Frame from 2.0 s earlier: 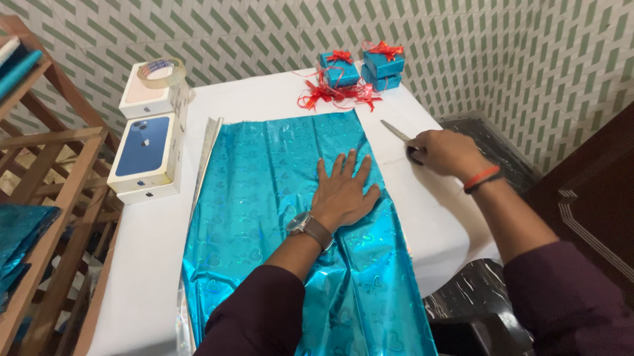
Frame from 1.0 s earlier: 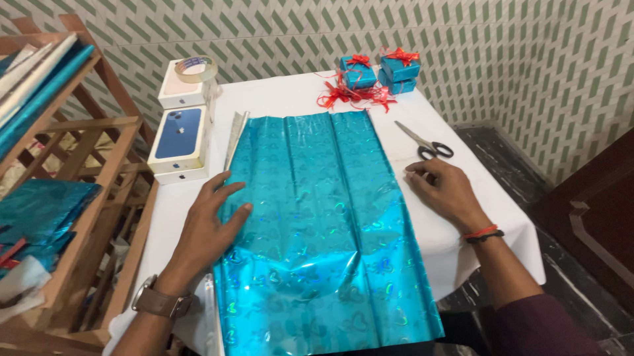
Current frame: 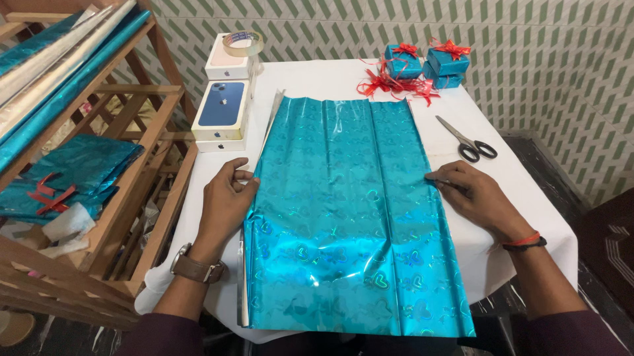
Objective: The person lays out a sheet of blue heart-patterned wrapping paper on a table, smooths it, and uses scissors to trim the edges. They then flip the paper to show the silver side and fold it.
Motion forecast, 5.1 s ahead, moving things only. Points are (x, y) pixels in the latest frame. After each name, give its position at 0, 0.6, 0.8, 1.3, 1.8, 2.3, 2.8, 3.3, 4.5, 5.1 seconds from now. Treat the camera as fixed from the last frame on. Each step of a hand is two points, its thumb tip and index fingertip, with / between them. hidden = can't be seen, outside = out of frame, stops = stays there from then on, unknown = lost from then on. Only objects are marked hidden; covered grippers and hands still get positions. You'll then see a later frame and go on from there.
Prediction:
blue and silver heart-patterned wrapping sheet: (347, 196) (344, 197) (343, 197) (343, 197) (353, 191) (468, 204) (451, 194) (424, 195) (444, 148) (455, 163)
blue and silver heart-patterned wrapping sheet: hidden hidden hidden (279, 117) (279, 117) (279, 117) (329, 213) (296, 203) (307, 201) (301, 202)
left hand: (256, 181)/(247, 161) (247, 179)/(244, 169) (249, 176)/(248, 174) (256, 179)/(246, 174) (284, 160)/(282, 159) (435, 175)/(432, 171) (279, 184)/(246, 158) (243, 158)/(232, 133) (247, 178)/(240, 160) (244, 184)/(233, 158)
right hand: (439, 188)/(427, 176) (442, 186)/(429, 177) (441, 186)/(428, 176) (438, 187)/(429, 177) (441, 188)/(431, 178) (413, 232)/(418, 182) (458, 199)/(454, 188) (398, 220)/(400, 191) (523, 133)/(484, 119) (535, 176)/(524, 167)

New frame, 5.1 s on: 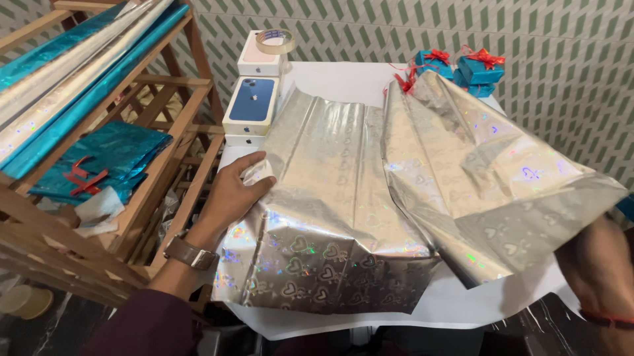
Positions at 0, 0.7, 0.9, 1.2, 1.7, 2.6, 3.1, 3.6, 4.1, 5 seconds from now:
blue and silver heart-patterned wrapping sheet: (485, 178) (475, 195) stops
blue and silver heart-patterned wrapping sheet: (327, 203) (308, 199) (314, 194) (313, 196) (309, 199) (323, 186) (308, 182) (306, 190) (345, 189) (361, 161)
left hand: (273, 180)/(263, 155) (264, 176)/(243, 139) (259, 191)/(229, 156) (241, 189)/(228, 153) (228, 230)/(215, 188) (265, 218)/(240, 177) (224, 209)/(187, 188) (263, 230)/(244, 210) (296, 252)/(292, 210) (308, 251)/(304, 222)
right hand: (569, 198)/(557, 188) (360, 303)/(365, 234) (339, 299)/(350, 229) (358, 302)/(343, 244) (358, 277)/(345, 247) (304, 249)/(313, 219) (311, 240)/(323, 206) (301, 160)/(309, 153) (274, 148)/(298, 109) (382, 112)/(385, 104)

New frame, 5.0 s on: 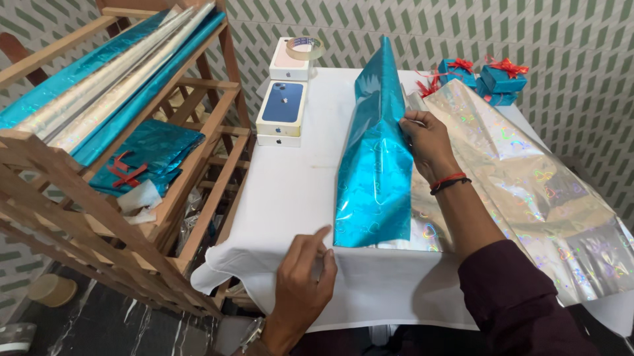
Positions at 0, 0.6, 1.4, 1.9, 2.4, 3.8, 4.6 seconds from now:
blue and silver heart-patterned wrapping sheet: (378, 168) (368, 180) (395, 198) (378, 197) (349, 213) (328, 160) (89, 37)
left hand: (332, 253)/(329, 224) (359, 249)/(321, 203) (370, 301)/(343, 230) (357, 265)/(341, 218) (349, 192)/(331, 180) (317, 148)/(310, 124) (55, 42)/(61, 69)
right hand: (400, 121)/(402, 113) (359, 110)/(359, 103) (424, 173)/(424, 164) (407, 188)/(415, 171) (395, 206)/(390, 189) (413, 192)/(389, 183) (388, 198)/(375, 192)

